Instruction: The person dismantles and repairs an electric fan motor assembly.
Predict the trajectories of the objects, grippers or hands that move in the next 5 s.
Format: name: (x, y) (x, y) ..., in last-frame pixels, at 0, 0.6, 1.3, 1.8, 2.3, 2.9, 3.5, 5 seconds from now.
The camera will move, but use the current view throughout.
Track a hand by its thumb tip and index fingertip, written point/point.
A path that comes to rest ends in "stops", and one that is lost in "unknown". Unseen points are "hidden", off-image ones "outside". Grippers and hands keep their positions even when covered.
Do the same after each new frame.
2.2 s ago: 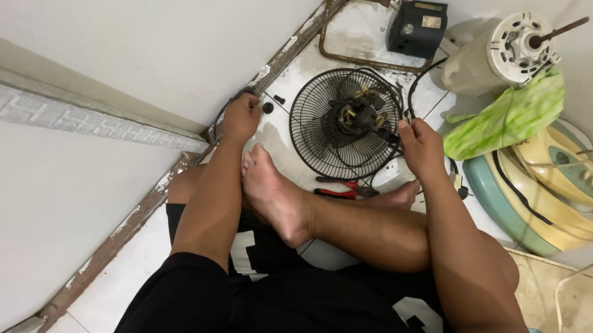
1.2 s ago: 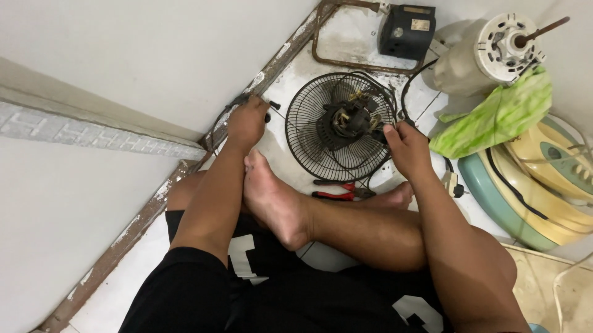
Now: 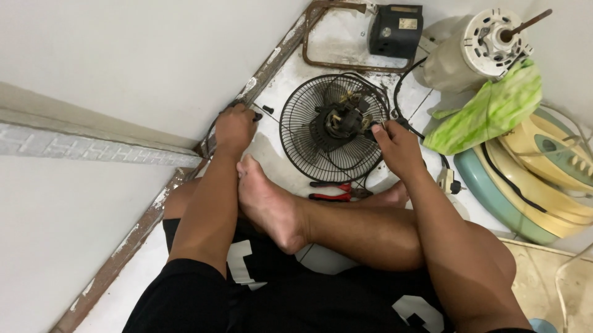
screwdriver with black handle: (385, 128) (384, 129) (388, 130) (384, 132) (385, 133) (390, 130) (381, 149) (353, 140)
left hand: (252, 124)/(249, 121) (249, 123)/(255, 114) (321, 123)/(325, 111) (325, 130)/(321, 128) (327, 128)/(323, 126) (327, 126)/(324, 116) (325, 127)/(339, 105) (335, 128)/(334, 113)
right hand: (375, 127)/(385, 140) (374, 130)/(382, 140) (387, 135)/(384, 129) (384, 135)/(381, 130) (383, 135)/(382, 130) (387, 132)/(389, 128) (380, 153)/(380, 152) (352, 135)/(354, 153)

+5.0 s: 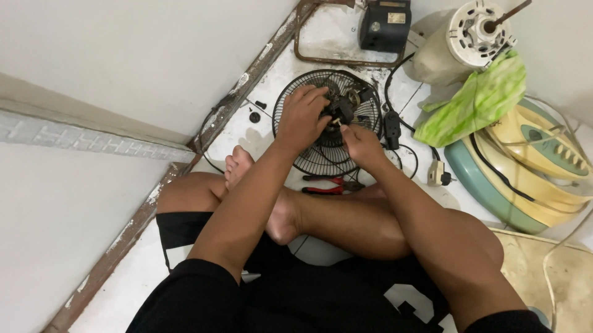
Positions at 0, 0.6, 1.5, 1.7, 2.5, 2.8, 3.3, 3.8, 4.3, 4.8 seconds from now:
screwdriver with black handle: (346, 131) (348, 138) (355, 142) (355, 141) (350, 129) (352, 120) (353, 120) (353, 123) (354, 119) (353, 132)
right hand: (344, 127)/(347, 145) (346, 139)/(349, 143) (357, 149)/(352, 136) (357, 149)/(350, 137) (349, 134)/(352, 121) (342, 122)/(353, 108) (352, 121)/(357, 101) (353, 127)/(353, 104) (351, 120)/(354, 97) (355, 139)/(359, 128)

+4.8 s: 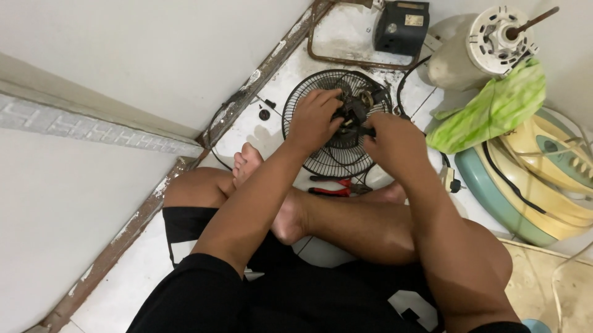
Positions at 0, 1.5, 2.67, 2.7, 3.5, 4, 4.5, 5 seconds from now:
screwdriver with black handle: (365, 131) (358, 138) (355, 133) (355, 133) (360, 133) (380, 132) (400, 109) (354, 119)
left hand: (340, 121)/(339, 105) (341, 121)/(340, 106) (342, 120)/(341, 103) (342, 120)/(341, 103) (343, 120)/(343, 103) (341, 125)/(331, 108) (342, 126)/(332, 121) (346, 122)/(349, 117)
right hand: (367, 139)/(371, 128) (355, 140)/(363, 148) (344, 132)/(362, 141) (344, 133)/(362, 141) (351, 133)/(366, 140) (365, 142)/(384, 146) (397, 118)/(399, 110) (347, 131)/(359, 115)

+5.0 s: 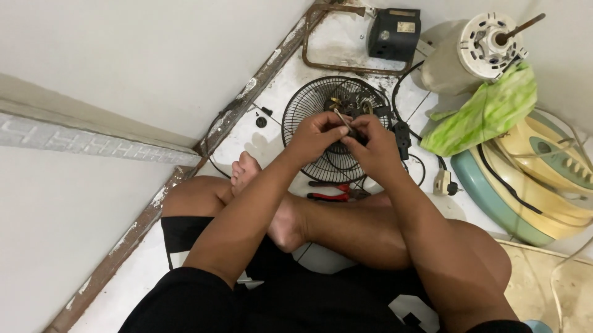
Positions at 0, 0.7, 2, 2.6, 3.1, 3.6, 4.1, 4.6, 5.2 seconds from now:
screwdriver with black handle: (350, 127) (348, 131) (379, 141) (374, 143) (372, 143) (362, 138) (364, 128) (360, 123) (367, 124)
left hand: (343, 130)/(345, 125) (315, 100)/(319, 100) (330, 128)/(337, 108) (334, 129)/(331, 121) stops
right hand: (344, 139)/(355, 123) (351, 143)/(356, 124) (389, 152)/(388, 139) (378, 151)/(380, 137) (376, 150)/(378, 139) (365, 145)/(364, 129) (361, 129)/(370, 107) (357, 134)/(363, 114) (364, 129)/(371, 114)

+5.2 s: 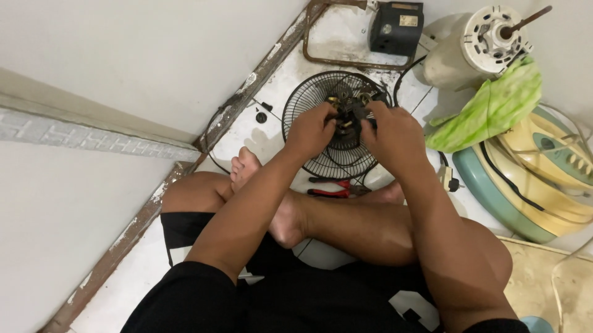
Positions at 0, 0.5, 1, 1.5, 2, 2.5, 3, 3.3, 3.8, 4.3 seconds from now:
screwdriver with black handle: (367, 119) (364, 120) (363, 143) (361, 144) (360, 142) (359, 138) (360, 140) (365, 143) (388, 139) (404, 137)
left hand: (334, 122)/(332, 114) (334, 122)/(332, 114) (333, 122)/(331, 113) (339, 134)/(334, 113) (343, 133)/(335, 112) (348, 132)/(341, 121) (261, 99)/(260, 93) (251, 105)/(250, 105) (360, 119)/(342, 84) (342, 119)/(351, 83)
right hand: (364, 124)/(371, 109) (363, 124)/(368, 108) (372, 156)/(369, 136) (361, 151)/(363, 146) (359, 148)/(360, 147) (361, 147)/(359, 145) (362, 150)/(360, 149) (366, 150)/(365, 150) (389, 146)/(388, 143) (406, 148)/(406, 144)

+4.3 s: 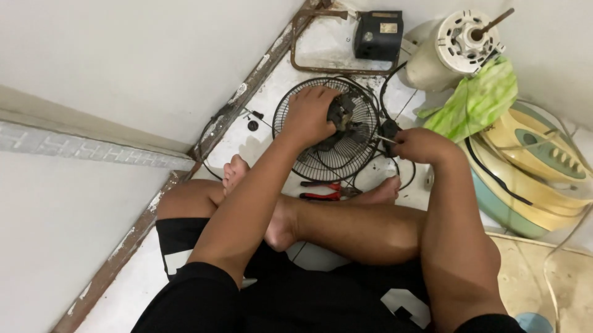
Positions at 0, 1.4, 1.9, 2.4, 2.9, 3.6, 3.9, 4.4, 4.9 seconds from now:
screwdriver with black handle: (394, 142) (354, 142) (375, 139) (365, 140) (351, 147) (378, 137) (378, 140) (372, 142) (362, 144)
left hand: (331, 127)/(338, 92) (330, 137)/(326, 102) (335, 139)/(330, 107) (306, 129)/(327, 108) (317, 134)/(334, 113) (334, 137)/(341, 110) (337, 139)/(341, 111) (338, 130)/(337, 114) (331, 129)/(336, 115)
right hand: (396, 152)/(396, 148) (355, 148)/(350, 138) (379, 147)/(373, 137) (367, 148)/(360, 137) (356, 156)/(345, 143) (381, 146)/(374, 133) (379, 147)/(373, 136) (374, 149)/(367, 139) (363, 151)/(361, 139)

